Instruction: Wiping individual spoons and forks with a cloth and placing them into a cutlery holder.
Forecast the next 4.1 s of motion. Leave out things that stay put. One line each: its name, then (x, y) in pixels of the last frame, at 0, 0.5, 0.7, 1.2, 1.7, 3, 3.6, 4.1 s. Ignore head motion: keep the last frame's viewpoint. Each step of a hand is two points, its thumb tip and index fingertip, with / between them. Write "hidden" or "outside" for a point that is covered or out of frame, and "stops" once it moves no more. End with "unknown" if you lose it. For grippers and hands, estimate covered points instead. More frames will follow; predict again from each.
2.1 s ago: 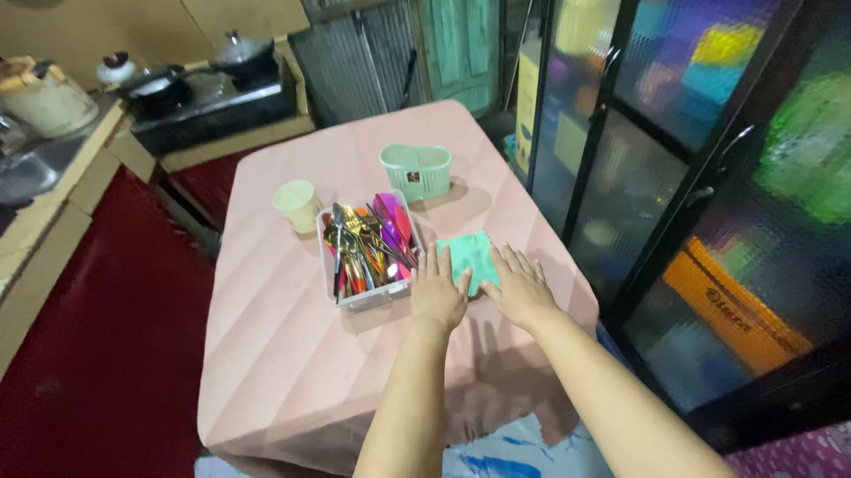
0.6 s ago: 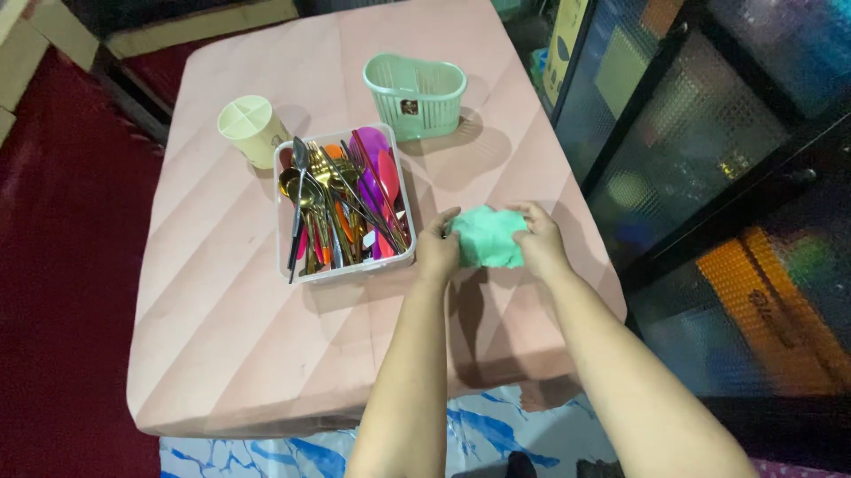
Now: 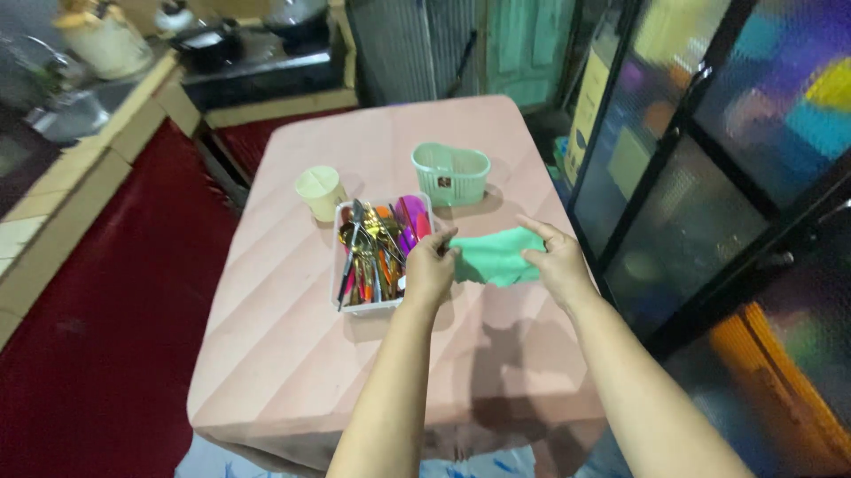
mint green cloth: (496, 256) (446, 261) (431, 273) (370, 256) (348, 259) (391, 240) (405, 210) (399, 217)
left hand: (457, 249)/(452, 229) (426, 241)/(420, 225) (408, 221)/(403, 202) (342, 229)/(350, 231) (329, 236)/(330, 245) (379, 231)/(374, 216) (366, 222)/(362, 212) (356, 233)/(352, 235)
right hand: (522, 254)/(517, 219) (459, 258)/(459, 233) (426, 251)/(419, 249) (365, 228)/(362, 223) (349, 232)/(346, 226) (393, 225)/(390, 220) (416, 193)/(411, 192) (401, 207)/(403, 205)

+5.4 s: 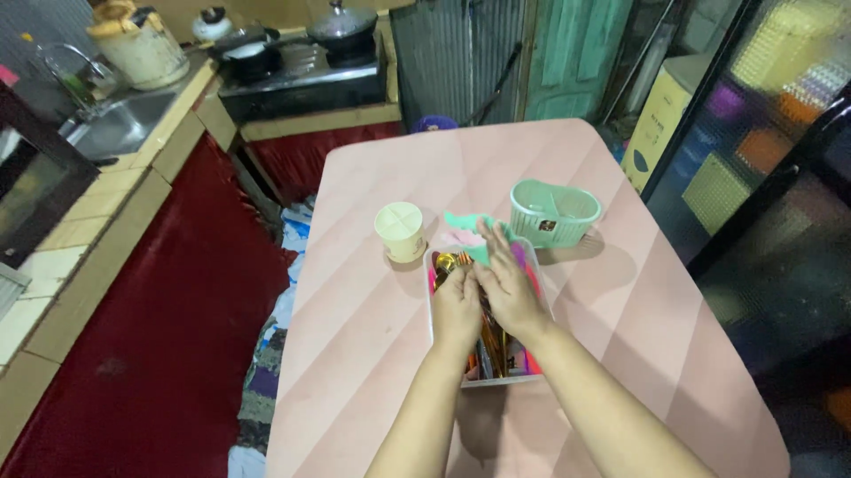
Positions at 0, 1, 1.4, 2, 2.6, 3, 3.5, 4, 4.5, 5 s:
mint green cloth: (472, 235) (507, 259) (529, 254) (526, 233) (549, 238) (523, 282) (530, 242) (521, 251) (518, 261) (517, 269)
silver spoon: hidden (502, 248) (509, 263) (508, 256) (508, 268) (510, 265) (514, 262) (521, 279) (527, 295) (533, 310)
left hand: (472, 272)/(479, 270) (501, 278)/(502, 284) (506, 285)/(500, 282) (502, 275)/(499, 270) (488, 289)/(493, 280) (480, 294)/(484, 290) (503, 269)/(505, 265) (519, 286)/(519, 289) (509, 291)/(512, 298) (490, 275)/(484, 281)
right hand: (480, 265)/(480, 225) (517, 251)/(514, 224) (525, 235)/(527, 228) (529, 240)/(523, 230) (544, 228)/(544, 205) (516, 282)/(504, 266) (540, 218)/(533, 234) (533, 236)/(531, 236) (525, 243)/(521, 243) (520, 252)/(511, 252)

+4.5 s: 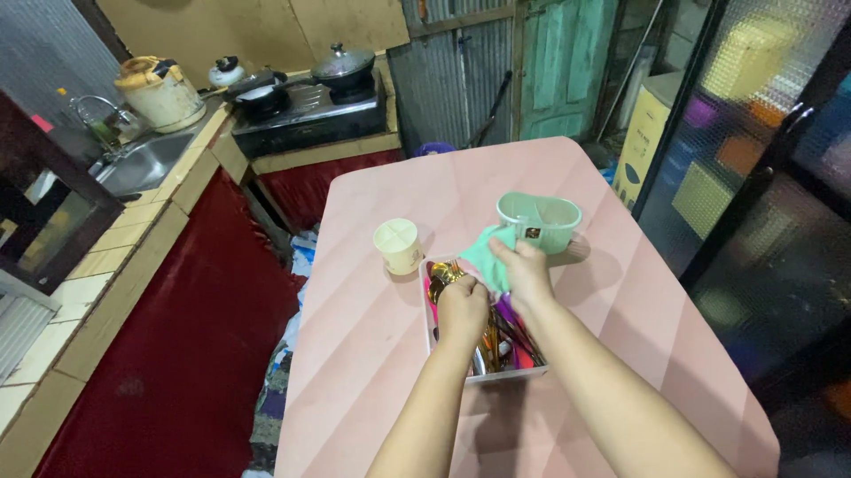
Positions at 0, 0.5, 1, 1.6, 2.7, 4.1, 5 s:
mint green cloth: (488, 258) (489, 266) (472, 295) (506, 275) (505, 279) (354, 199) (358, 219)
silver spoon: (498, 289) (505, 304) (450, 268) (447, 259) (462, 275) (346, 201) (350, 221)
left hand: (480, 285)/(484, 292) (461, 271)/(458, 277) (435, 251)/(431, 254) (403, 253)/(403, 262) (429, 266)/(425, 268) (342, 209)/(343, 200) (348, 231)/(345, 224)
right hand: (493, 241)/(490, 241) (490, 250)/(483, 251) (459, 281)/(460, 283) (506, 254)/(500, 252) (496, 272)/(505, 270) (363, 206)/(352, 190) (372, 223)/(355, 207)

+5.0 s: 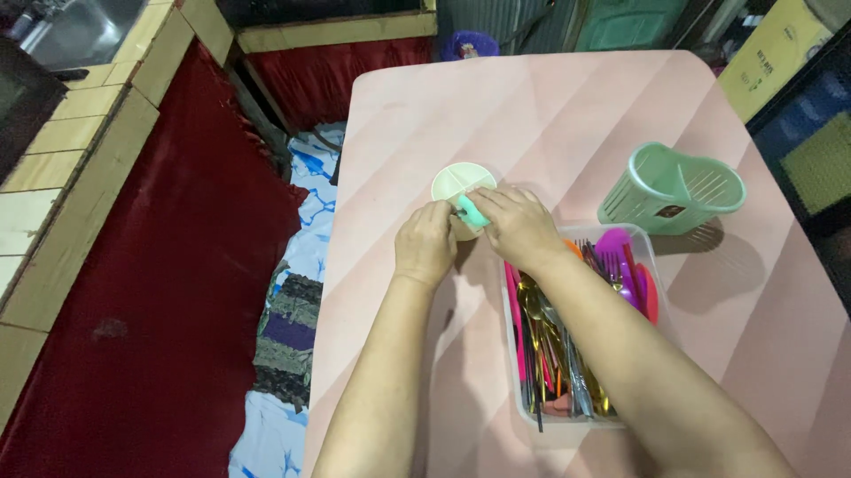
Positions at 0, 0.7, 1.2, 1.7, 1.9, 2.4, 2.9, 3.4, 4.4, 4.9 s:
mint green cloth: (471, 211) (572, 197) (735, 235) (685, 302) (671, 298) (675, 308) (681, 274) (743, 270) (845, 221) (714, 262)
silver spoon: (456, 211) (472, 217) (484, 222) stops
red chopstick: hidden hidden (679, 278) (679, 278) (679, 278) (674, 305) (753, 311) (681, 297) (805, 313) (821, 277)
left hand: (448, 223)/(448, 214) (528, 218)/(547, 165) (668, 254)/(703, 199) (667, 276)/(653, 258) (652, 268)/(639, 262) (634, 249)/(617, 250) (647, 251)/(637, 252) (519, 274)/(518, 273) (686, 356)/(673, 341) (699, 352)/(683, 333)
right hand: (491, 219)/(470, 191) (598, 214)/(577, 165) (759, 252)/(755, 194) (695, 303)/(700, 270) (672, 310)/(677, 287) (670, 301)/(689, 274) (677, 294)/(686, 263) (754, 289)/(750, 265) outside (739, 232)/(717, 228)

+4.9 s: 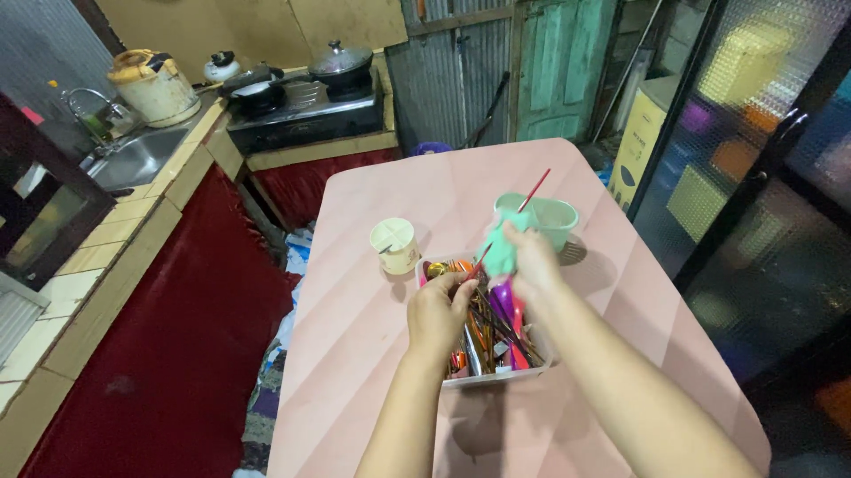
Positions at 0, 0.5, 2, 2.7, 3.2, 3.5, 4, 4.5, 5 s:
mint green cloth: (503, 243) (484, 249) (484, 253) (472, 270) (542, 211) (494, 255) (505, 249) (488, 292) (470, 263)
red chopstick: (508, 226) (491, 218) (505, 227) (493, 245) (505, 257) (509, 228) (519, 221) (479, 262) (464, 239)
left hand: (472, 282)/(468, 276) (468, 276)/(475, 285) (466, 274)/(457, 272) (464, 290)/(456, 282) (470, 291)/(468, 296) (479, 270)/(483, 283) (492, 280)/(497, 289) (462, 228)/(455, 237) (459, 226)/(446, 209)
right hand: (507, 222)/(500, 223) (490, 227)/(476, 231) (491, 235)/(478, 238) (474, 255)/(469, 259) (553, 194)/(537, 195) (501, 236)/(489, 238) (509, 232)/(501, 234) (479, 285)/(474, 272) (473, 263)/(462, 255)

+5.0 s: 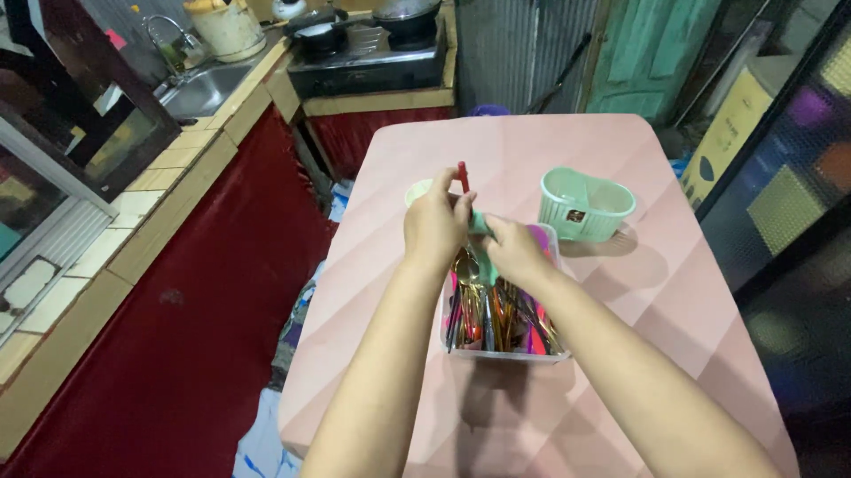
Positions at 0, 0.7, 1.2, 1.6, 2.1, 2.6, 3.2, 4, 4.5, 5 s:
mint green cloth: (481, 239) (428, 149) (422, 166) (424, 161) (433, 149) (461, 128) (490, 180) (488, 266) (494, 253) (487, 229)
red chopstick: (469, 210) (399, 114) (395, 143) stops
dark brown chopstick: (509, 275) (509, 275) (509, 275) (509, 275) (509, 275) (509, 275) (509, 275) (502, 268) (497, 264) (492, 227)
left hand: (472, 195)/(460, 174) (415, 123)/(416, 113) (410, 145)/(410, 137) (414, 165)/(412, 152) (423, 159)/(411, 140) (441, 142)/(427, 113) (471, 185)/(453, 155) (479, 249)/(470, 254) (481, 224)/(473, 223) (459, 179)/(456, 190)
right hand: (485, 239)/(475, 229) (432, 149)/(425, 134) (422, 165)/(421, 155) (423, 164)/(428, 149) (435, 155)/(441, 129) (462, 137)/(469, 103) (490, 183)/(499, 161) (487, 264)/(495, 250) (491, 241)/(492, 235) (484, 224)/(485, 219)

